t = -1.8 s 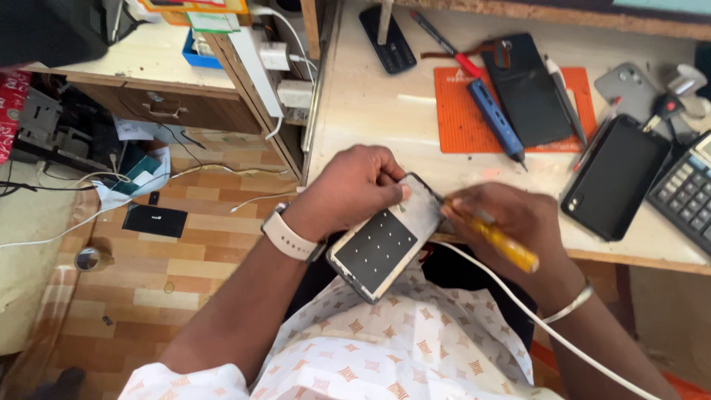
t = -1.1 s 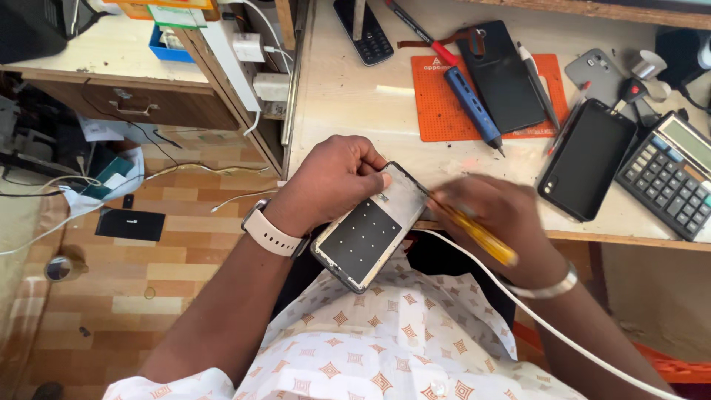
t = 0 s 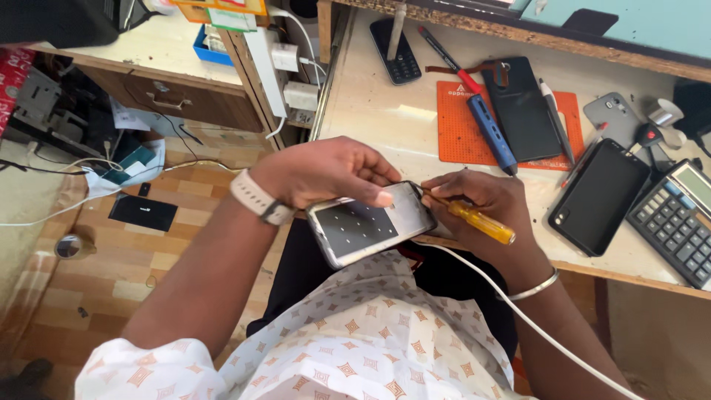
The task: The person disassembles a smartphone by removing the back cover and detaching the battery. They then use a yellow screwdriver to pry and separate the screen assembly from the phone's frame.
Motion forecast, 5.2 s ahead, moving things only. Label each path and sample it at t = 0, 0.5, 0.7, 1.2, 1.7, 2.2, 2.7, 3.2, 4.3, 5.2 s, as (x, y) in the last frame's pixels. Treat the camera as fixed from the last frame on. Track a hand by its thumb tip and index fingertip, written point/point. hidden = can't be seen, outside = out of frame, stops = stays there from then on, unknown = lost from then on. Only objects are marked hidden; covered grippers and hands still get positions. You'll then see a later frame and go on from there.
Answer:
opened smartphone frame with dotted black panel: (372, 223) (376, 201) (375, 191) (371, 195) (371, 201) (374, 201) (373, 201) (375, 209) stops
yellow screwdriver: (472, 218) (470, 222) (480, 228) (494, 229) (519, 238) (506, 244) (499, 244) (501, 259) (526, 261) (507, 258)
left hand: (387, 198)/(393, 181) (376, 223)/(341, 151) (354, 185)/(346, 154) (346, 181)/(346, 156) (352, 191)/(353, 157) (358, 193)/(354, 159) (356, 194)/(355, 161) (355, 191)/(359, 166) stops
right hand: (427, 204)/(437, 199) (426, 196)/(442, 195) (434, 204)/(451, 203) (443, 212)/(455, 207) (469, 224)/(476, 211) (464, 228)/(473, 223) (460, 230)/(469, 224) (457, 247)/(467, 238) (477, 249)/(492, 236) (503, 265)/(511, 251)

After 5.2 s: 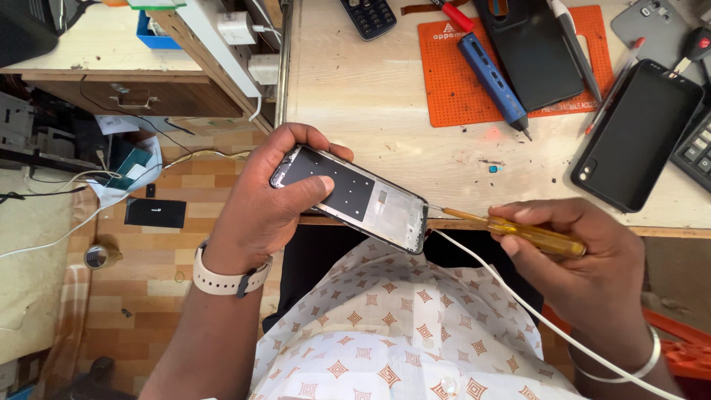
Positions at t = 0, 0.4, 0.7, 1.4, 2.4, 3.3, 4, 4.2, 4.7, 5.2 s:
opened smartphone frame with dotted black panel: (351, 198) (351, 198) (352, 197) (360, 195) (359, 194) (358, 192) (356, 191) (361, 184) (388, 189) (394, 189)
yellow screwdriver: (513, 229) (510, 234) (504, 233) (508, 229) (477, 214) (504, 228) (485, 208) (504, 206) (500, 216) (502, 212)
left hand: (327, 185)/(324, 146) (326, 186)/(323, 146) (328, 185)/(324, 148) (334, 181)/(330, 145) (333, 182)/(330, 145) (332, 182)/(331, 141) (331, 182)/(329, 140) (333, 176)/(327, 124) (345, 163)/(331, 131) (354, 161)/(330, 138)
right hand: (509, 237)/(518, 220) (502, 240)/(511, 230) (492, 241)/(497, 229) (486, 219)/(498, 210) (461, 206)/(471, 201) (487, 227)/(502, 223) (465, 202)/(477, 197) (489, 207)/(504, 205) (483, 215)/(501, 210) (482, 212)/(500, 208)

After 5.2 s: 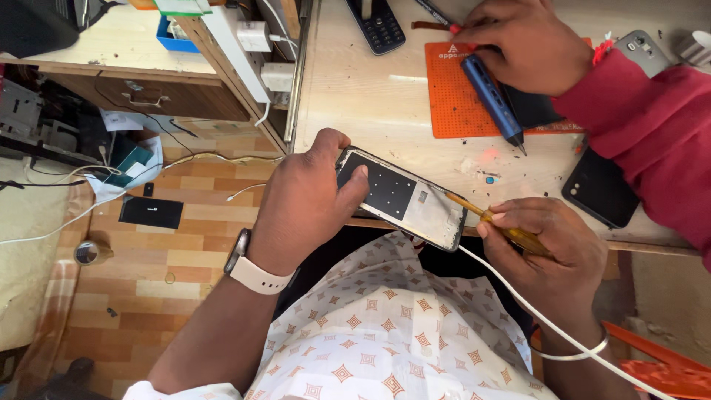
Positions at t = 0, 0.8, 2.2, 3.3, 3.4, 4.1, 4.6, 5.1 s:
opened smartphone frame with dotted black panel: (400, 198) (402, 200) (399, 202) (401, 203) (401, 202) (401, 202) (403, 197) (409, 218)
yellow screwdriver: (500, 224) (503, 228) (514, 225) (512, 231) (513, 231) (515, 233) (492, 212) (453, 179)
left hand: (365, 169)/(343, 146) (367, 172)/(345, 149) (359, 168)/(349, 145) (358, 168)/(348, 145) (358, 169)/(348, 145) (358, 168)/(348, 145) (360, 169)/(346, 150) (367, 178)/(358, 159)
right hand: (482, 225)/(499, 221) (488, 228)/(505, 227) (510, 220)/(519, 213) (504, 223)/(515, 219) (504, 223)/(514, 219) (507, 223)/(518, 219) (483, 204)/(497, 208) (457, 176)/(466, 173)

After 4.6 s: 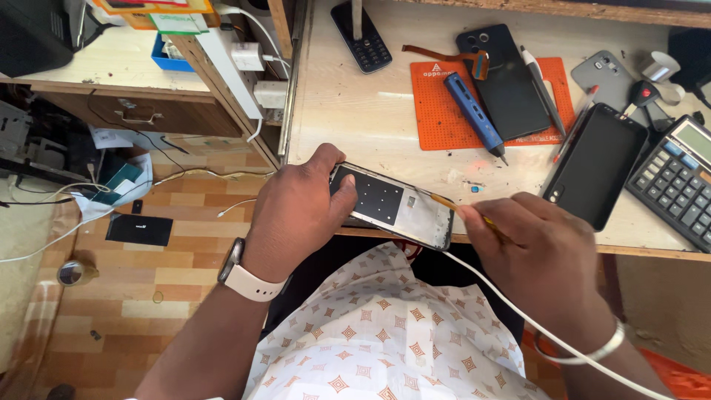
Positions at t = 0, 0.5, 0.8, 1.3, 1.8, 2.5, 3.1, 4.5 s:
opened smartphone frame with dotted black panel: (392, 206) (398, 225) (399, 221) (397, 230) (395, 214) stops
yellow screwdriver: (475, 218) (439, 187) (514, 188) (474, 201) (493, 206) (488, 226) (447, 200) (472, 228)
left hand: (351, 179)/(337, 161) (357, 187)/(348, 170) (350, 184)/(346, 166) (353, 191)/(345, 172) (350, 178)/(342, 161) stops
right hand: (467, 210)/(480, 214) (443, 184)/(451, 182) (523, 200)/(518, 179) (462, 203)/(468, 189) (458, 205)/(470, 193) (454, 218)/(464, 211) (420, 197)/(427, 188) (443, 216)/(449, 212)

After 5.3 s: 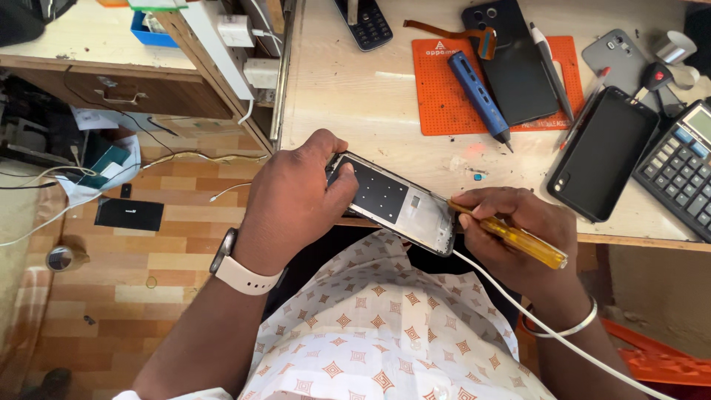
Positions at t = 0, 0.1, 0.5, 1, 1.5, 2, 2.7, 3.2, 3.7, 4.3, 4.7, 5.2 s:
opened smartphone frame with dotted black panel: (393, 203) (393, 203) (393, 201) (392, 202) (394, 198) (382, 189) (374, 194) (386, 194) (386, 195) (387, 193) (388, 204) (391, 202)
yellow screwdriver: (511, 234) (510, 235) (504, 223) (497, 225) (582, 169) (468, 150) (490, 127) (480, 191) (472, 193) (464, 196) (437, 195) (509, 160)
left hand: (348, 166)/(339, 148) (349, 165)/(339, 149) (350, 167)/(341, 149) (348, 166)/(339, 148) (350, 166)/(340, 135) (335, 159)/(324, 126) (319, 150)/(319, 128) (333, 148)/(334, 135) (335, 148)/(334, 137) (335, 149)/(336, 138) (338, 152)/(342, 143) (336, 148)/(344, 137)
right hand: (463, 217)/(482, 212) (461, 217)/(481, 213) (457, 208)/(476, 205) (453, 212)/(470, 207) (525, 167)/(515, 173) (453, 177)/(462, 163) (513, 157)/(485, 150) (426, 178)/(440, 167) (417, 185)/(432, 177) (412, 184)/(427, 180) (392, 180)/(404, 175) (449, 152)/(459, 139)

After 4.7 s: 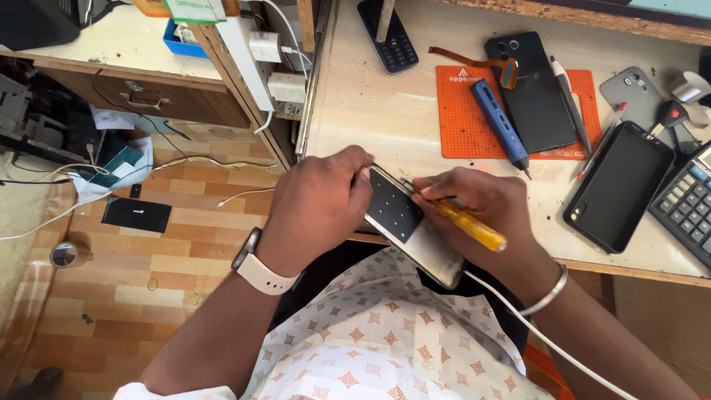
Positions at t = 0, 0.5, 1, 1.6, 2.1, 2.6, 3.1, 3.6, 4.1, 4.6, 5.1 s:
opened smartphone frame with dotted black panel: (410, 224) (414, 223) (397, 231) (393, 219) (411, 161) (420, 170) (408, 178) (411, 169) (412, 169) (409, 181) (396, 182)
yellow screwdriver: (460, 219) (536, 190) (451, 188) (437, 168) (466, 121) (477, 133) (454, 148) (469, 138) (469, 138) (464, 143) (439, 165)
left hand: (364, 170)/(368, 162) (363, 167)/(371, 156) (352, 167)/(365, 156) (346, 155)/(361, 142) (357, 137)/(344, 94) (360, 137)/(348, 119) (357, 136)/(345, 124) (351, 135)/(339, 124) (352, 136)/(338, 126) (358, 142)/(341, 130) (337, 134)/(332, 121)
right hand: (415, 201)/(428, 197) (474, 177)/(485, 165) (418, 191)/(423, 173) (420, 173)/(415, 149) (435, 117)/(441, 95) (433, 129)/(448, 103) (412, 150)/(425, 132) (423, 137)/(430, 124) (425, 146)/(428, 124) (422, 155)/(420, 136) (426, 163)/(426, 151)

